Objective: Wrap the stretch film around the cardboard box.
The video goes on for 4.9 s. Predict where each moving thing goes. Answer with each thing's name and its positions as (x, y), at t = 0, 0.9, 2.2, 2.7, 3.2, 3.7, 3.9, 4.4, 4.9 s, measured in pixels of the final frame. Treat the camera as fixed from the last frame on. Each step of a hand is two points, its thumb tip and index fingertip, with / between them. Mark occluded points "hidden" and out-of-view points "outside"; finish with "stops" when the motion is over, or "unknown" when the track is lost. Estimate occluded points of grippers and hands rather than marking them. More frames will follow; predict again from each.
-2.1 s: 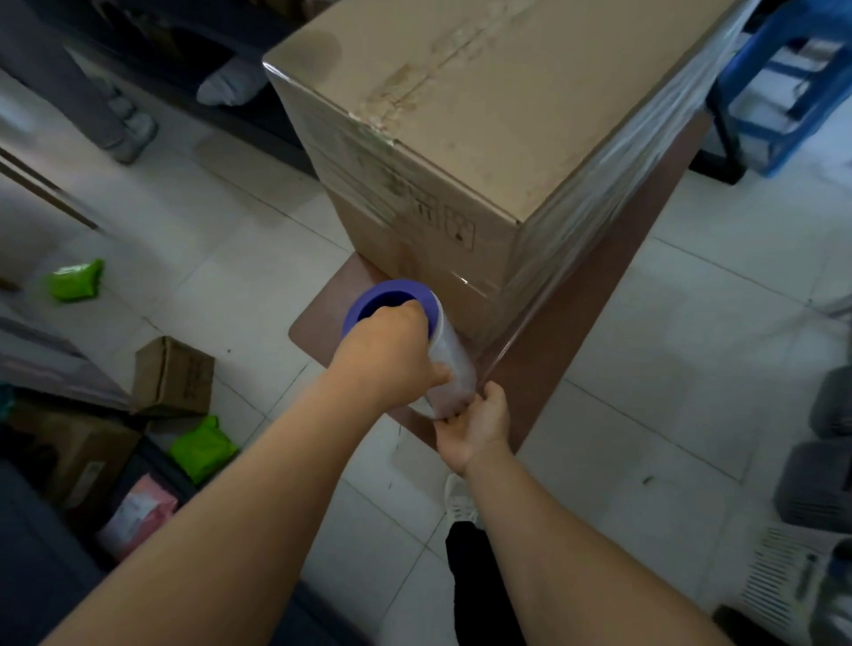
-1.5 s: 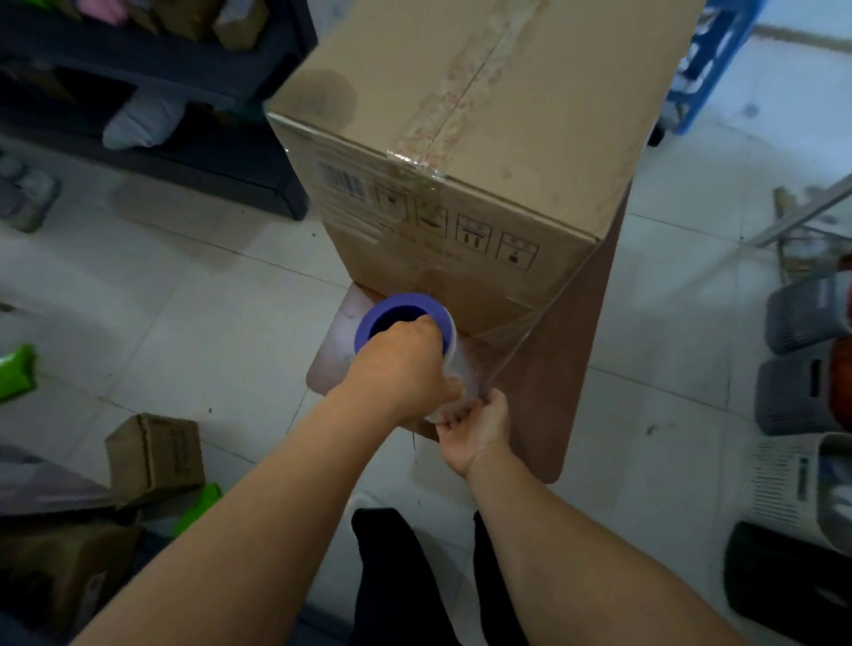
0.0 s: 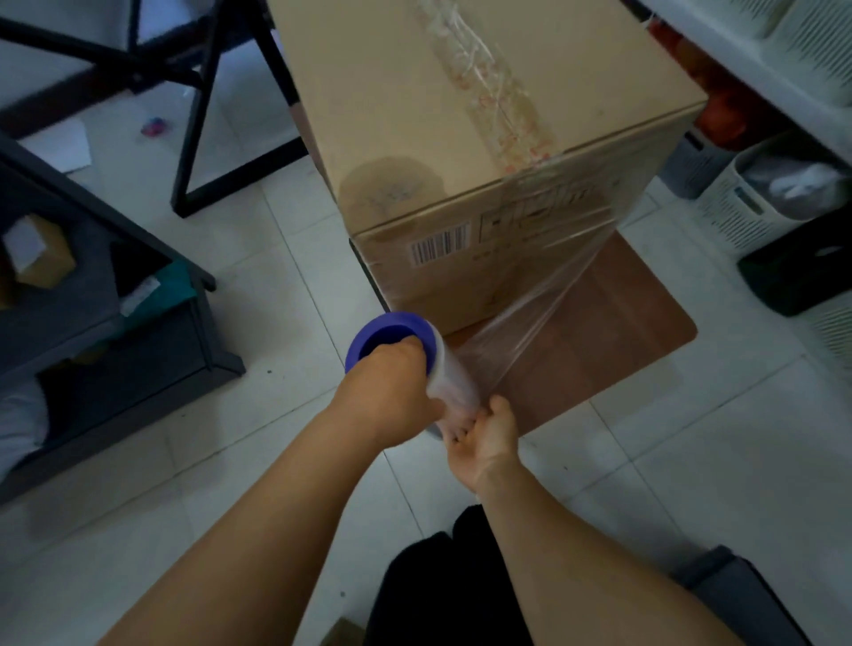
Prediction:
stretch film roll with purple core: (418, 372) (344, 329) (312, 276) (319, 268) (327, 249) (317, 222) (312, 209) (294, 176) (285, 173)
left hand: (439, 398)/(425, 367) (337, 367)/(348, 313) (264, 293)/(297, 273) (256, 279)/(264, 254) (260, 248)/(289, 239) (240, 203)/(275, 204) (239, 189)/(269, 188) (241, 157)/(258, 150) (236, 146)/(255, 150)
right hand: (486, 396)/(455, 385) (397, 381)/(374, 369) (344, 348)/(325, 326) (341, 339)/(339, 310) (334, 317)/(337, 298) (302, 283)/(324, 264) (294, 271)/(309, 252) (275, 234)/(291, 220) (269, 220)/(278, 204)

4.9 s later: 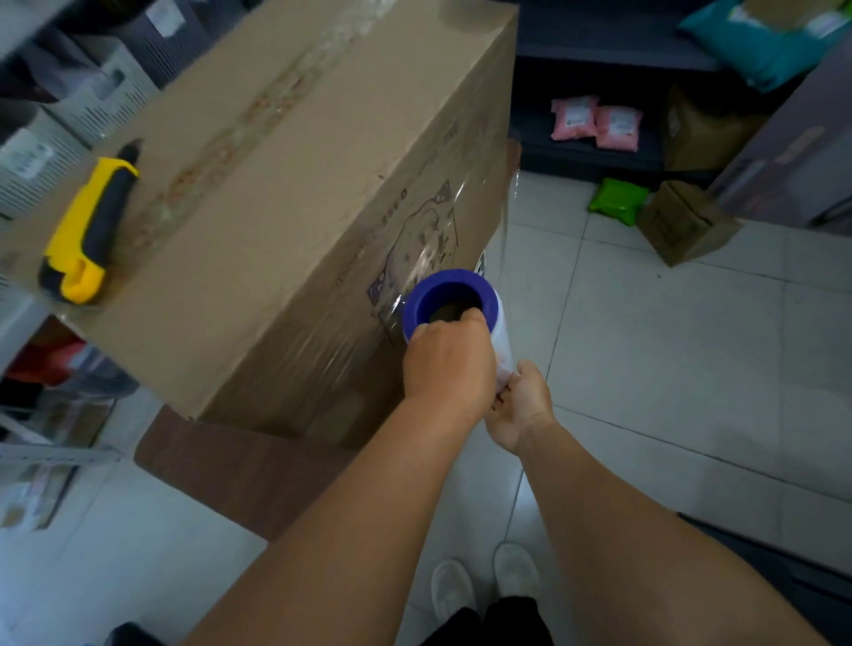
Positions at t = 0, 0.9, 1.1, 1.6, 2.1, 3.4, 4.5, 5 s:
stretch film roll with purple core: (462, 326) (413, 412) (393, 435) (364, 474) (315, 500) (220, 458) (221, 437) (190, 409)
left hand: (488, 340)/(475, 319) (447, 433)/(422, 404) (421, 462)/(399, 431) (383, 500)/(368, 469) (335, 530)/(314, 500) (209, 495)/(202, 475) (151, 485)/(182, 462) (122, 444)/(152, 424)
right hand: (510, 366)/(488, 365) (474, 419)/(448, 425) (460, 447)/(431, 458) (431, 479)/(415, 495) (384, 504)/(364, 521) (306, 490)/(270, 498) (271, 498)/(239, 488) (220, 481)/(199, 456)

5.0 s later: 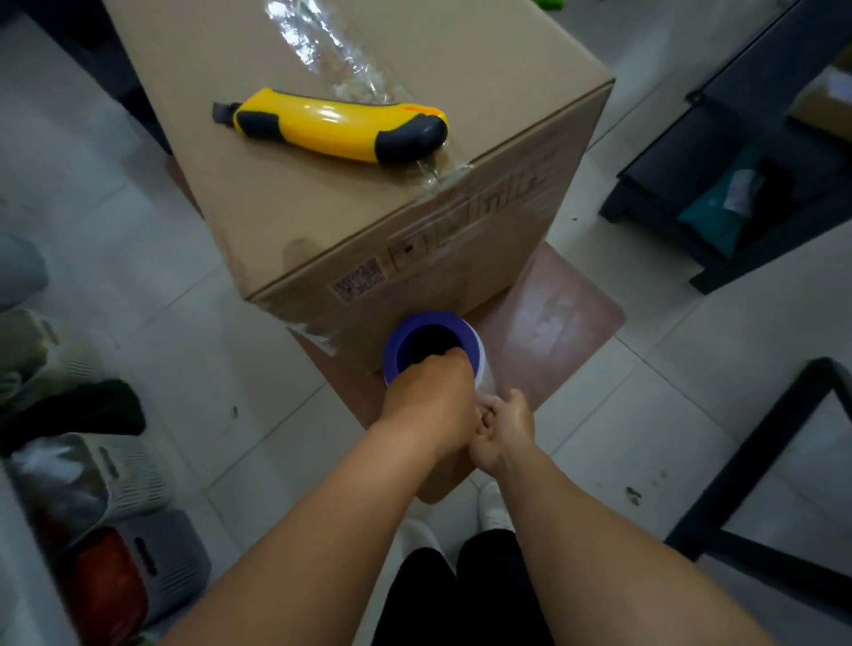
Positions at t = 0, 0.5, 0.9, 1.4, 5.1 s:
stretch film roll with purple core: (441, 365) (394, 390) (357, 410) (319, 397) (146, 128)
left hand: (469, 397)/(457, 372) (400, 431)/(396, 399) (371, 462)/(363, 417) (310, 453)/(309, 410) (133, 134)/(156, 133)
right hand: (506, 393)/(478, 397) (456, 427)/(420, 419) (423, 444)/(388, 446) (386, 443)/(353, 428) unknown

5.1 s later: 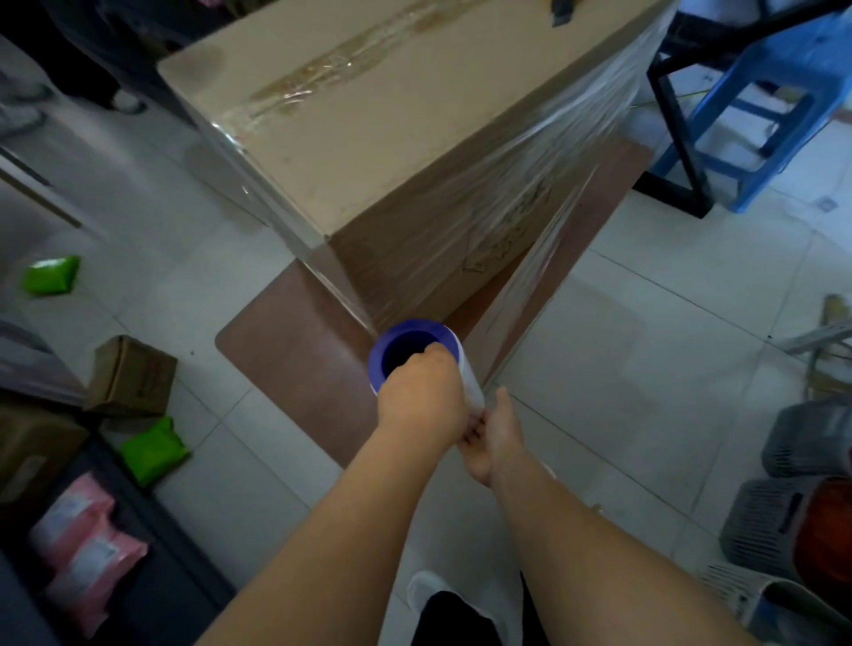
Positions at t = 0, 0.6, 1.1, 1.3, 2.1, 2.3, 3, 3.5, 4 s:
stretch film roll with purple core: (429, 373) (333, 395) (294, 351) (272, 328) (253, 272) (256, 265) (243, 239) (225, 210) (250, 172)
left hand: (441, 384)/(432, 360) (356, 408)/(344, 387) (312, 377)/(291, 356) (283, 353)/(268, 335) (233, 287)/(247, 268) (219, 275)/(241, 258) (194, 237)/(225, 227) (190, 203)/(213, 198) (212, 161)/(234, 158)

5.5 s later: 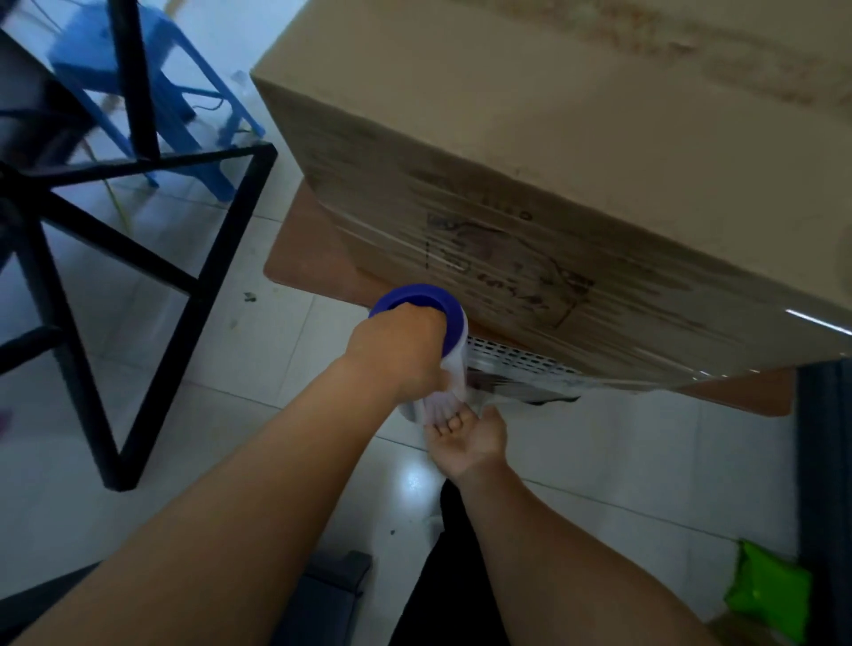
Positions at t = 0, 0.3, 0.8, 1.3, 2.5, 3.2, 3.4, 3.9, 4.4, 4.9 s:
stretch film roll with purple core: (425, 346) (421, 330) (423, 314) (424, 312) (342, 282) (295, 246) (291, 232) (294, 209) (304, 183) (310, 146)
left hand: (444, 375)/(430, 341) (429, 370)/(422, 336) (403, 369)/(411, 339) (391, 345)/(414, 328) (302, 294)/(325, 280) (256, 257)/(275, 242) (255, 240)/(272, 226) (259, 212)/(273, 196) (274, 185)/(288, 172) (280, 151)/(300, 138)
right hand: (483, 404)/(442, 392) (480, 387)/(442, 381) (467, 387)/(453, 378) (446, 389)/(427, 371) (364, 369)/(336, 331) (320, 328)/(297, 298) (316, 312)/(294, 280) (315, 289)/(315, 278) (319, 260)/(320, 252) (322, 233)/(321, 215)

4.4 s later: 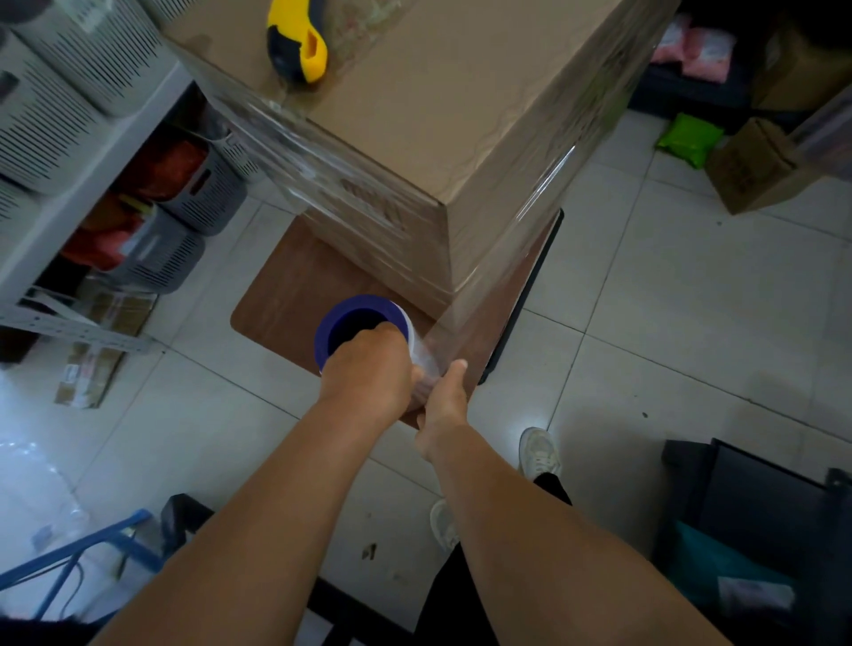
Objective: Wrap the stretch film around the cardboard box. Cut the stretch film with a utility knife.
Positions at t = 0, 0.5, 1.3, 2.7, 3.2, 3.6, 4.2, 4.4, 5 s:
stretch film roll with purple core: (378, 348) (336, 333) (306, 343) (338, 345) (338, 345) (305, 328) (302, 347) (302, 351) (282, 364)
yellow and black utility knife: (296, 27) (296, 27) (296, 27) outside (293, 43) (431, 388) (424, 412) (408, 396) (408, 413)
left hand: (401, 360)/(385, 344) (352, 353)/(338, 329) (341, 346)/(301, 295) (327, 15)/(305, 54) (299, 263)/(271, 220) (359, 341)/(347, 283) (350, 334)/(348, 330) (353, 349)/(351, 341) (314, 344)/(319, 344)
right hand: (456, 361)/(424, 378) (424, 353)/(386, 365) (420, 352)/(397, 368) outside outside (394, 345)/(394, 335) (391, 384)/(397, 365) (392, 388)/(394, 363) (396, 417)/(400, 396)

